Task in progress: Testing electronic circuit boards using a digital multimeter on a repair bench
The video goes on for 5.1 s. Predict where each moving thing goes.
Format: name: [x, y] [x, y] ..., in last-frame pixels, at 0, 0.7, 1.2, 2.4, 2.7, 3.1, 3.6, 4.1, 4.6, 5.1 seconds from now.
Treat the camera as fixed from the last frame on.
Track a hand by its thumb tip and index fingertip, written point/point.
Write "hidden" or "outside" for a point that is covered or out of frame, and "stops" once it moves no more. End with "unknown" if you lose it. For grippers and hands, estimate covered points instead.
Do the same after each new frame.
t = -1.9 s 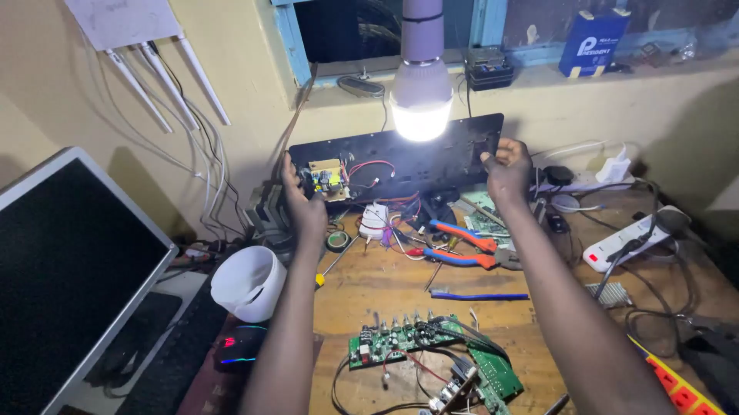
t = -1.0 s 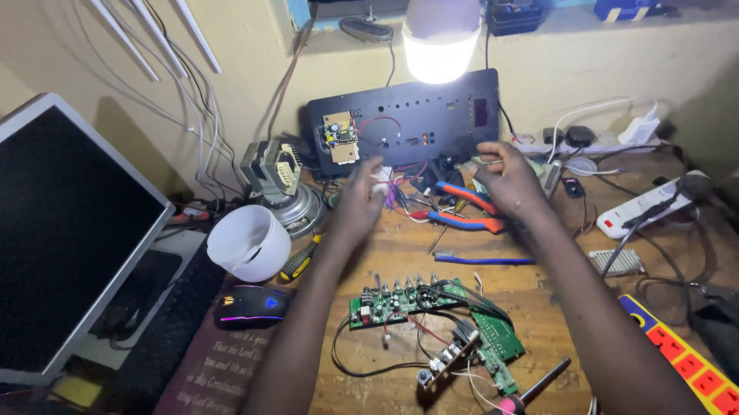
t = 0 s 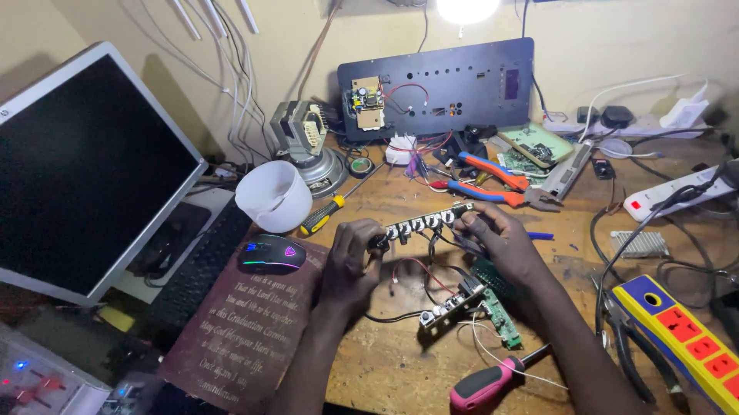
black metal panel with small power board: [435, 90] [435, 90] [435, 90] [435, 90] [435, 90] [435, 90] [435, 90] [437, 94] [478, 50] [495, 59]
green circuit board assembly with knobs: [423, 225] [432, 185] [433, 198] [391, 216] [394, 219] [410, 229] [411, 233] [423, 250] [439, 247] [439, 247]
left hand: [375, 249]/[385, 232] [456, 209]/[418, 192] [419, 216]/[417, 188] [356, 236]/[362, 219] [357, 238]/[364, 218] [367, 245]/[377, 224] [378, 255]/[375, 220] [393, 289]/[397, 233] [411, 170]/[379, 145] [461, 110]/[445, 105]
right hand: [459, 219]/[455, 208] [467, 218]/[472, 213] [430, 245]/[429, 233] [474, 228]/[471, 218] [475, 227]/[472, 216] [487, 226]/[482, 213] [510, 130]/[532, 116] [520, 74]/[518, 76] [594, 25]/[583, 42] [628, 47]/[619, 64]

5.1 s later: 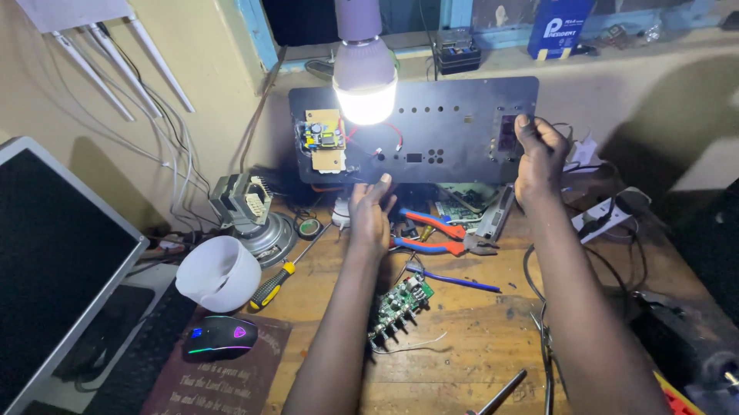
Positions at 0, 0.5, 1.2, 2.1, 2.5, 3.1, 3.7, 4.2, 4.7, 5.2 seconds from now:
black metal panel with small power board: [413, 130] [406, 143] [447, 125] [477, 114] [393, 137] [362, 149] [358, 153] [344, 170] stops
orange and grey digital multimeter: [357, 181] [357, 181] [357, 181] [337, 154] [300, 211] [299, 282] [317, 265] [311, 274] [304, 271] [351, 258]
left hand: [391, 176]/[377, 171] [384, 187]/[371, 189] [359, 162]/[344, 158] [316, 155]/[300, 149] [270, 207]/[250, 208] [269, 250]/[267, 244] [288, 256]/[277, 251] [276, 261]/[265, 254] [294, 232]/[288, 211] [355, 227]/[387, 226]
right hand: [518, 116]/[514, 129] [489, 136]/[500, 132] [513, 144]/[534, 136] [526, 145]/[551, 121] [452, 134]/[467, 129] [420, 141]/[430, 134] [435, 143]/[447, 126] [355, 119]/[361, 130] [552, 95]/[534, 102] [409, 217]/[408, 190]

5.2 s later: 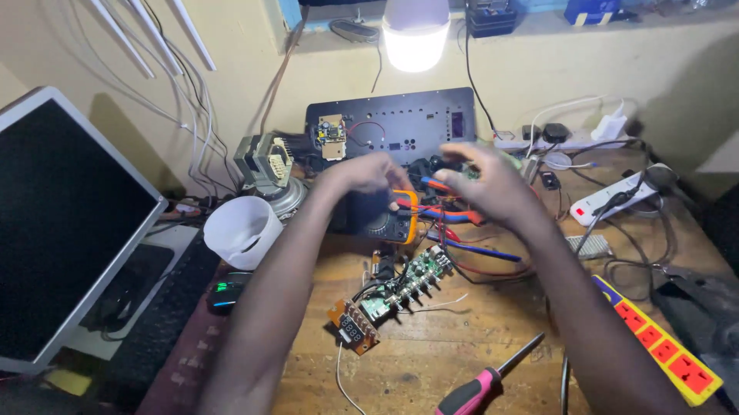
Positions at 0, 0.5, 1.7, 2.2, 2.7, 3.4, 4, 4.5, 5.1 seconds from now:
orange and grey digital multimeter: [379, 218] [385, 146] [389, 156] [390, 171] stops
red test probe with lead: hidden hidden hidden hidden hidden [445, 237] [455, 233] [484, 220] [479, 215]
left hand: [380, 190]/[412, 190] [357, 141]/[328, 116] [382, 174]/[369, 166] [360, 208]/[350, 197] [335, 221]/[334, 212] [342, 216]/[344, 210] [439, 187]/[439, 173] [424, 161]/[416, 157] [291, 195]/[311, 190]
right hand: [443, 176]/[441, 150] [406, 173]/[409, 166] [411, 177]/[409, 161] [489, 197]/[487, 178] [487, 223]/[474, 206] [457, 221]/[453, 225] [466, 240]/[456, 226] [483, 229]/[469, 223] [468, 217]/[474, 213]

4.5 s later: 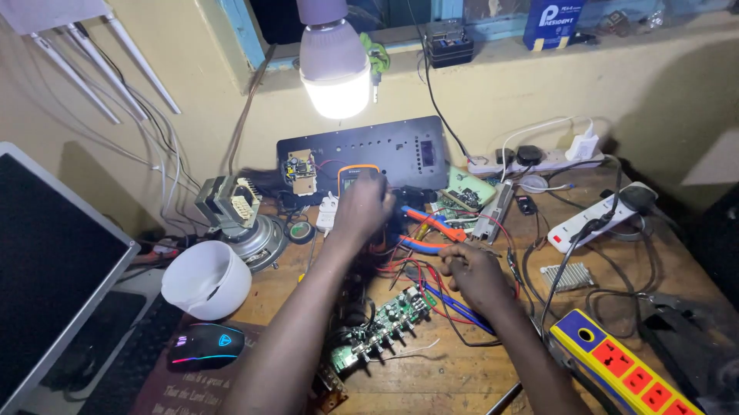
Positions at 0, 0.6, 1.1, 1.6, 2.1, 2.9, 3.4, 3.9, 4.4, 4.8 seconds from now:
green circuit board assembly with knobs: [385, 327] [385, 327] [385, 327] [385, 327] [385, 327] [349, 293] [336, 285] [341, 285] [343, 290] [337, 285]
red test probe with lead: [454, 256] [447, 252] [363, 311] [378, 299] [473, 258] [468, 233] hidden hidden hidden hidden
black test probe with lead: hidden [242, 228] [343, 319] [338, 322] [463, 244] [455, 222] [388, 292] [389, 296] [387, 299] [378, 296]
left hand: [389, 195]/[383, 192] [235, 245]/[259, 238] [338, 323]/[347, 311] [338, 323]/[342, 303] [363, 295]/[343, 268] [313, 317]/[304, 306] [298, 301]/[294, 305] [300, 305]/[295, 305] [307, 309]/[298, 304] [292, 303]/[297, 308]
right hand: [453, 266]/[440, 260] [435, 255]/[442, 249] [367, 317]/[365, 307] [378, 300]/[367, 286] [474, 226]/[452, 231] [466, 244]/[463, 230] [385, 298]/[382, 289] [385, 299]/[382, 295] [385, 297]/[380, 301] [380, 301]/[377, 296]

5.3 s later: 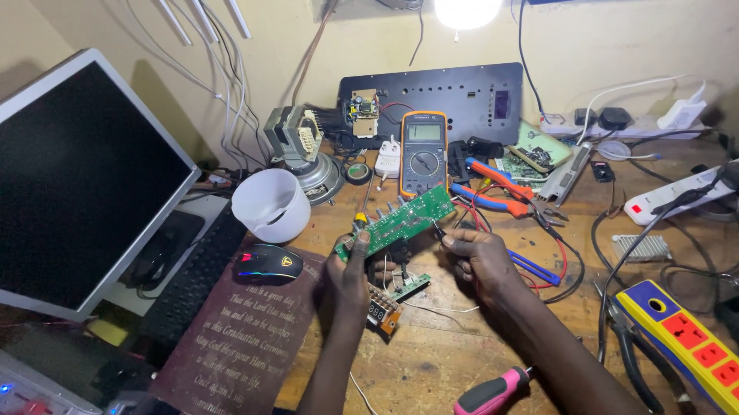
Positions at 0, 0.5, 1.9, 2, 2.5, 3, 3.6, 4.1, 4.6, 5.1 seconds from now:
green circuit board assembly with knobs: [396, 224] [400, 227] [386, 226] [389, 228] [390, 231] [392, 231] [393, 230] [390, 230] [389, 225] [406, 238]
red test probe with lead: hidden hidden [462, 232] [459, 239] [438, 236] [436, 235] [436, 236] [443, 239] [449, 232] hidden
left hand: [364, 236]/[364, 250] [372, 244]/[371, 243] [356, 235]/[359, 245] [355, 238]/[356, 244] [364, 236]/[365, 238] [366, 238]/[367, 240] [365, 240]/[367, 242] [365, 240]/[364, 244] [352, 238]/[357, 249] [388, 251]/[373, 236]
right hand: [447, 243]/[442, 238] [447, 241]/[443, 236] [481, 231]/[470, 229] [469, 243]/[457, 244] [437, 245]/[447, 237] [433, 244]/[447, 241] [436, 246]/[449, 241] [444, 247]/[452, 237] [422, 215]/[437, 259] [443, 240]/[443, 251]

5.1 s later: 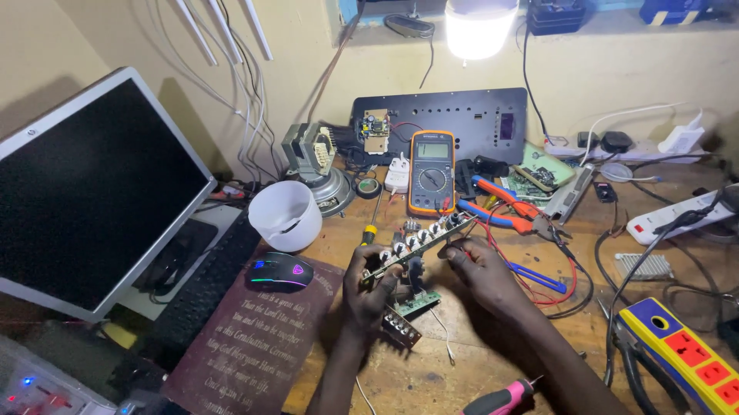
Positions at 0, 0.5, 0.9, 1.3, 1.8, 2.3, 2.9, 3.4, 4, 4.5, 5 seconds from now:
green circuit board assembly with knobs: [416, 248] [428, 259] [429, 256] [413, 247] [412, 241] [416, 246] stops
red test probe with lead: hidden hidden hidden [471, 247] [465, 254] [466, 254] [467, 256] [462, 243] [460, 241] stops
left hand: [397, 261]/[383, 246] [394, 283]/[398, 268] [399, 281]/[395, 263] [401, 265]/[389, 243] [400, 265]/[387, 241] [405, 268]/[390, 244] stops
right hand: [450, 253]/[450, 263] [460, 262]/[456, 264] [451, 257]/[450, 263] [439, 254]/[439, 257] [438, 246]/[432, 252] [444, 250]/[443, 263] [438, 253]/[436, 253] [465, 253]/[460, 236] [454, 248]/[468, 231] stops

